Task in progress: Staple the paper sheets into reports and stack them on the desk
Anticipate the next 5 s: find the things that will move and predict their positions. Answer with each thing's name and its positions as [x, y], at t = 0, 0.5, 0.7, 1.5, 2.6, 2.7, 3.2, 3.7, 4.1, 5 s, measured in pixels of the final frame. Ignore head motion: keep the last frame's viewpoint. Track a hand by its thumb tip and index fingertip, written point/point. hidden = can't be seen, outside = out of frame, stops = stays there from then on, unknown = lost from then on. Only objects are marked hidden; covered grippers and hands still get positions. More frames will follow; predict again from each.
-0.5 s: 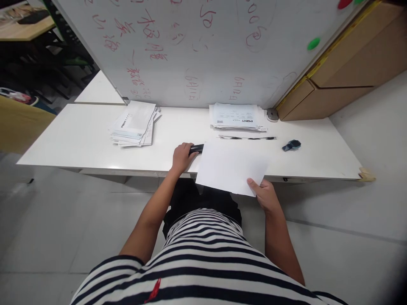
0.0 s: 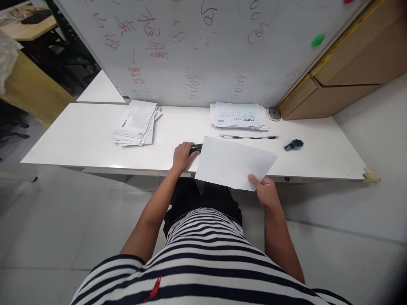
blank white paper report: [234, 164] [228, 166] [232, 151] [236, 113] stops
left hand: [195, 151]/[195, 145] [196, 151]/[195, 145] [197, 151]/[195, 145] [197, 149]/[194, 144] [148, 131]/[137, 123] [147, 134]/[135, 127] [137, 133]/[135, 131] [143, 137]/[137, 133] [139, 135]/[138, 133] [140, 133]/[134, 135]
right hand: [249, 175]/[246, 172] [245, 176]/[242, 173] [250, 159]/[248, 155] [248, 115]/[255, 115] [204, 149]/[205, 142] stops

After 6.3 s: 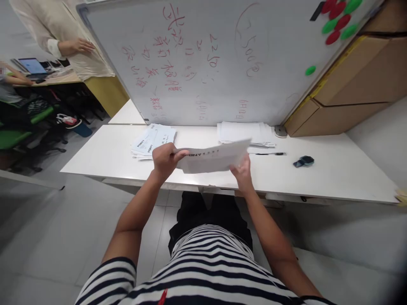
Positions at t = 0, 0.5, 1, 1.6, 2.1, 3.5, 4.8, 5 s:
white report with printed text: [213, 158] [226, 171] [219, 171] [221, 172] [218, 173] [228, 181] stops
left hand: [187, 152]/[171, 157] [206, 168]/[204, 164] [205, 171]/[204, 169] [204, 175]/[203, 175] [203, 177]/[202, 177] [205, 166]/[201, 162] [220, 154]/[213, 148] [220, 155]/[213, 150]
right hand: [233, 164]/[246, 150] [247, 175]/[244, 173] [234, 177]/[234, 175] [233, 180]/[231, 177] [237, 185]/[233, 187] [245, 190]/[242, 190] stops

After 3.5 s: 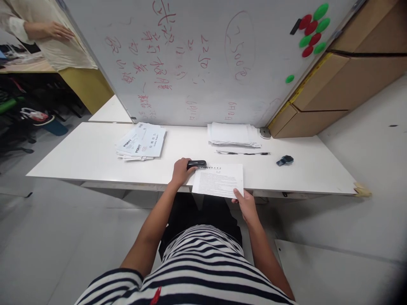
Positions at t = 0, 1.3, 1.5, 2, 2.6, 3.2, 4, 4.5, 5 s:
white report with printed text: [219, 180] [218, 181] [219, 183] [218, 182] [218, 180] [235, 176] [230, 177] [229, 169] [232, 130]
left hand: [196, 167]/[192, 162] [211, 154]/[204, 149] [211, 155]/[204, 150] [195, 155]/[195, 151] [194, 168]/[192, 162] [192, 166]/[190, 162] [192, 166]/[190, 161] [193, 164]/[190, 161] [193, 163]/[189, 158]
right hand: [235, 189]/[232, 189] [235, 190]/[232, 190] [235, 190]/[232, 190] [234, 192]/[233, 188] [224, 189]/[222, 194] [243, 190]/[240, 194] [237, 190]/[234, 194] [234, 179]/[232, 185] [234, 135]/[237, 137]

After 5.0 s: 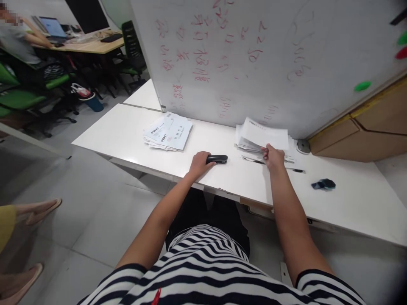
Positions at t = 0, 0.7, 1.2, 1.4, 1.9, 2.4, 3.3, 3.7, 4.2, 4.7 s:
report with pale blue cover: [174, 132] [174, 132] [174, 132] [174, 132] [167, 127] [164, 128] [165, 128] stops
left hand: [215, 163]/[212, 157] [214, 163]/[212, 157] [205, 155]/[205, 151] [198, 148]/[193, 141] [162, 139]/[160, 137] [158, 140]/[160, 142] [165, 141]/[158, 138] [163, 143]/[157, 141] stops
right hand: [267, 143]/[270, 146] [257, 167]/[262, 158] [253, 173]/[253, 166] stops

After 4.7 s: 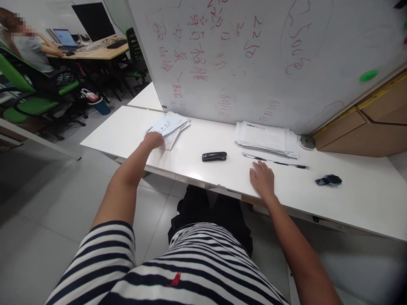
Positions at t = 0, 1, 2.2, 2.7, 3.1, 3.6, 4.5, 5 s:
black stapler: [214, 156] [214, 156] [214, 156] [214, 156] [217, 157] [219, 163] [220, 165] [222, 165]
report with pale blue cover: [168, 125] [240, 176] [239, 173] [244, 192] [248, 192] [250, 193] [237, 192] [236, 193]
left hand: [162, 142]/[159, 141] [215, 176]/[216, 178] [220, 176]/[222, 173] [225, 184]/[229, 181] [218, 160]/[214, 154] [219, 166]/[218, 160] [222, 169]/[222, 161] [220, 163]/[222, 162]
right hand: [252, 170]/[253, 163] [272, 173]/[261, 172] [245, 180]/[243, 175] [250, 202]/[248, 199] [258, 202]/[258, 198] [259, 201]/[259, 196] [247, 199]/[246, 195] [245, 201]/[245, 197]

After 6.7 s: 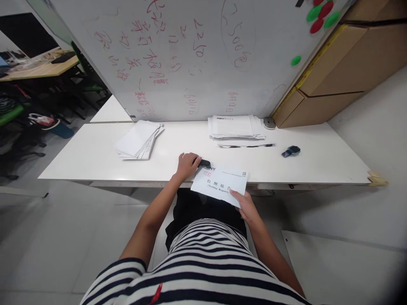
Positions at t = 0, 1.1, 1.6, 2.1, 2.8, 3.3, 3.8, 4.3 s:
report with pale blue cover: [219, 185] [218, 186] [233, 188] [237, 180] [247, 166] [233, 125] stops
left hand: [200, 157]/[201, 157] [195, 147]/[196, 143] [190, 153]/[193, 154] [187, 155]/[192, 155] [190, 152]/[190, 160] [189, 151]/[188, 161] [188, 151]/[187, 161] [191, 155]/[191, 161]
right hand: [230, 190]/[229, 186] [231, 193]/[230, 188] [249, 193]/[251, 190] [254, 189]/[255, 185] [261, 175]/[265, 171] [246, 126]/[255, 122] [233, 151]/[239, 142] [224, 177]/[227, 167]

